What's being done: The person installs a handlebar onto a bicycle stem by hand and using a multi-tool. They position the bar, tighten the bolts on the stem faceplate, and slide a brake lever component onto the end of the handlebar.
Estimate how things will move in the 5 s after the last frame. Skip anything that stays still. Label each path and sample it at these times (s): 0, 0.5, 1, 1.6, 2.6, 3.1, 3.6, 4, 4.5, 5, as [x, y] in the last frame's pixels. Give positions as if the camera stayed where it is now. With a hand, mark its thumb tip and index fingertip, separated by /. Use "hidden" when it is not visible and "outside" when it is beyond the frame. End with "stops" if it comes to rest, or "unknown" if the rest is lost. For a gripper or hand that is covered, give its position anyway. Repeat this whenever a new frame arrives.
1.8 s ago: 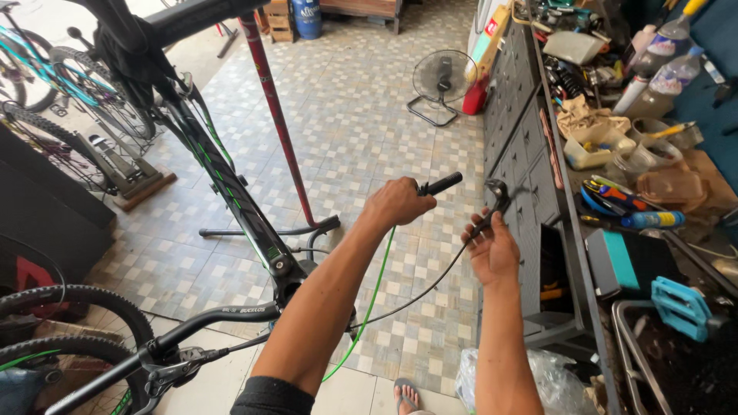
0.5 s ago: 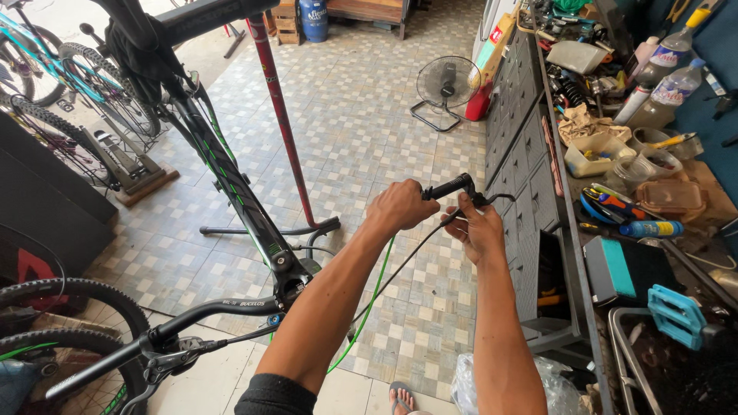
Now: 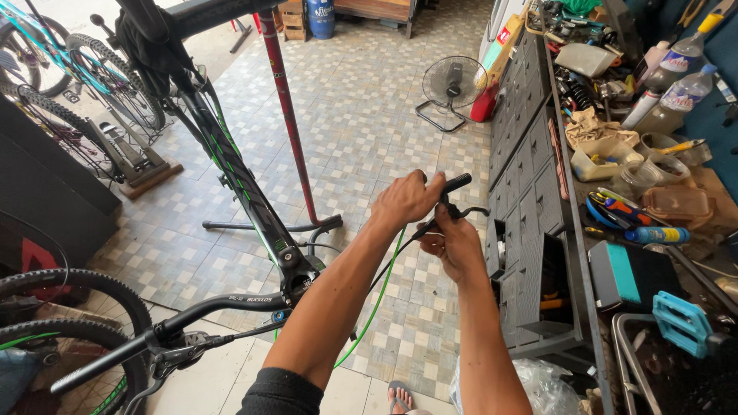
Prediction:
black riser handlebar: [291, 300] [287, 302] [308, 291] [302, 285] [299, 291] [306, 288] stops
black brake lever: [451, 212] [415, 231] stops
left hand: [439, 178]/[422, 194] [423, 177]/[419, 202] [315, 193]/[299, 193] [218, 345]/[199, 356] [276, 323]/[260, 323] [280, 309]/[263, 313] [274, 314]/[262, 313] [278, 316]/[267, 314] stops
right hand: [443, 206]/[430, 218] [432, 233]/[437, 250] [428, 233]/[411, 189] [342, 286]/[336, 259] [347, 279]/[350, 270] [351, 272]/[356, 261] [347, 265]/[356, 258] [358, 268]/[360, 262] [310, 317]/[310, 242] [310, 320]/[305, 242]

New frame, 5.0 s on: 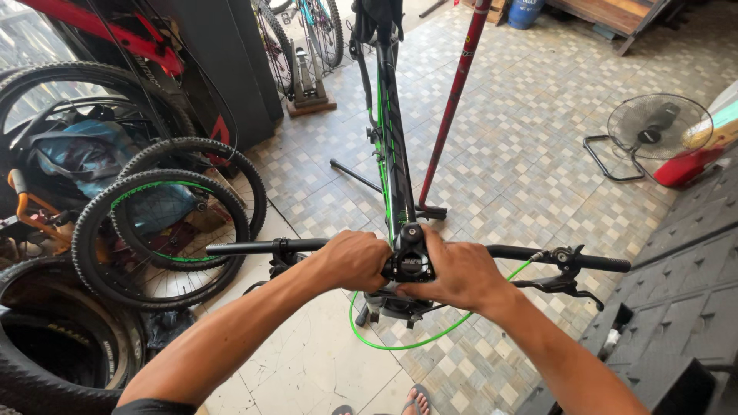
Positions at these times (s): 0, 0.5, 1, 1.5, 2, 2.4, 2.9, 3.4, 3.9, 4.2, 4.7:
left hand: [376, 276]/[369, 270] [376, 276]/[365, 270] [374, 269]/[365, 266] [372, 267]/[367, 264] [372, 267]/[368, 266] [375, 265]/[372, 261] [377, 247]/[370, 251] [374, 262]/[385, 226] [348, 242]/[357, 229] [354, 213]/[359, 238] [358, 216]/[356, 241]
right hand: [401, 295]/[427, 225] [438, 287]/[437, 252] [436, 277]/[439, 270] [438, 274]/[432, 259] [441, 273]/[434, 256] [442, 268]/[443, 264] [439, 251]/[451, 258] [442, 250]/[454, 255] [443, 248]/[452, 258] [447, 246]/[453, 256] [447, 261]/[445, 246]

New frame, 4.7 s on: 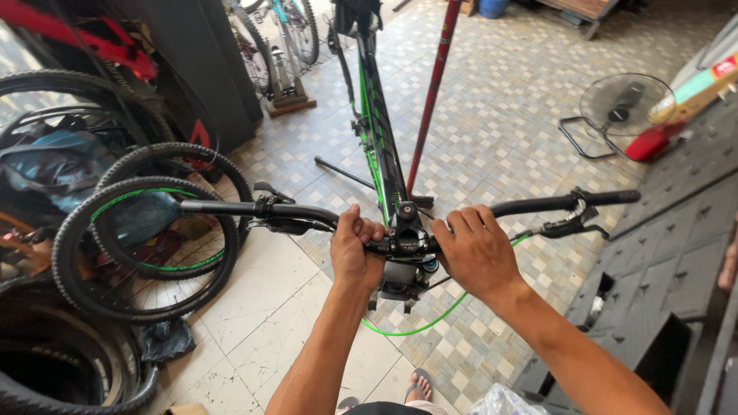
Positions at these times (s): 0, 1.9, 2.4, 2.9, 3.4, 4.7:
yellow folding multi-tool: hidden outside [439, 373] [409, 330] [408, 325] [402, 340]
right hand: [443, 239]/[440, 225] outside [431, 390]/[442, 358] [399, 337]/[415, 313] [402, 337]/[419, 310] [422, 316]/[395, 311]

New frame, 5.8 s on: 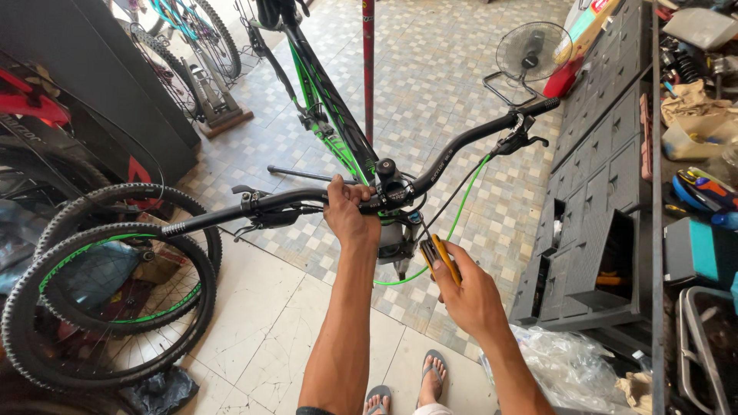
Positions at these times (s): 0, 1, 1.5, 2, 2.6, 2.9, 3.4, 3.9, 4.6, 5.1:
yellow folding multi-tool: [441, 261] [444, 266] [441, 268] [444, 269] [450, 248] [441, 241] [444, 234] [442, 262] stops
right hand: [436, 262]/[439, 246] [430, 252]/[440, 245] [435, 245]/[427, 246] [447, 243]/[428, 243] [434, 260]/[438, 242] [427, 252]/[436, 230] [434, 253]/[462, 221] [448, 238]/[431, 231] [436, 244]/[422, 240] [450, 235]/[419, 235]

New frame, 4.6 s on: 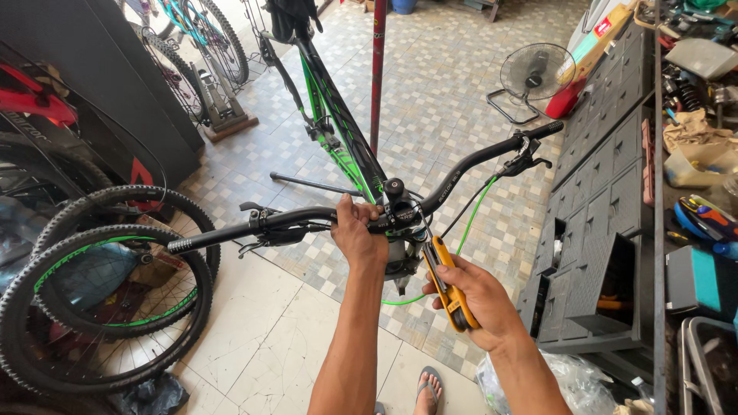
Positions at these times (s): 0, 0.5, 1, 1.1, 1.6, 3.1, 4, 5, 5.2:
yellow folding multi-tool: [450, 284] [450, 282] [423, 298] [417, 296] [414, 275] [418, 293] [408, 275] [527, 343] [662, 396]
right hand: [443, 266]/[429, 260] [458, 257]/[425, 255] [425, 280]/[416, 270] [418, 279]/[410, 269] [412, 273]/[418, 260] [426, 261]/[401, 270] [416, 267]/[413, 269] [545, 326]/[519, 321] [642, 391]/[664, 397]

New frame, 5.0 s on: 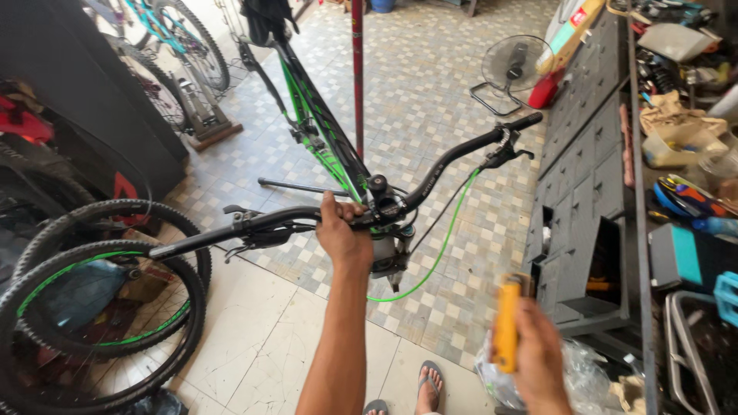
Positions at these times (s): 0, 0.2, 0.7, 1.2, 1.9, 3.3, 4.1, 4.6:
black riser handlebar: [385, 213] [376, 212] [395, 102] [397, 197] [381, 224] [386, 221] [384, 214] [385, 208]
yellow folding multi-tool: [510, 323] [638, 361] outside outside hidden hidden hidden hidden
left hand: [324, 194]/[335, 214] [318, 197]/[335, 207] [301, 215]/[304, 212] [331, 189]/[338, 184] [252, 230]/[273, 214] [301, 198]/[315, 220] [304, 196]/[319, 221] [297, 199]/[319, 218]
right hand: [526, 305]/[502, 303] [621, 358]/[641, 362] outside outside [460, 147]/[439, 156] [416, 154]/[426, 171] [423, 161]/[435, 176] [438, 145]/[437, 166]

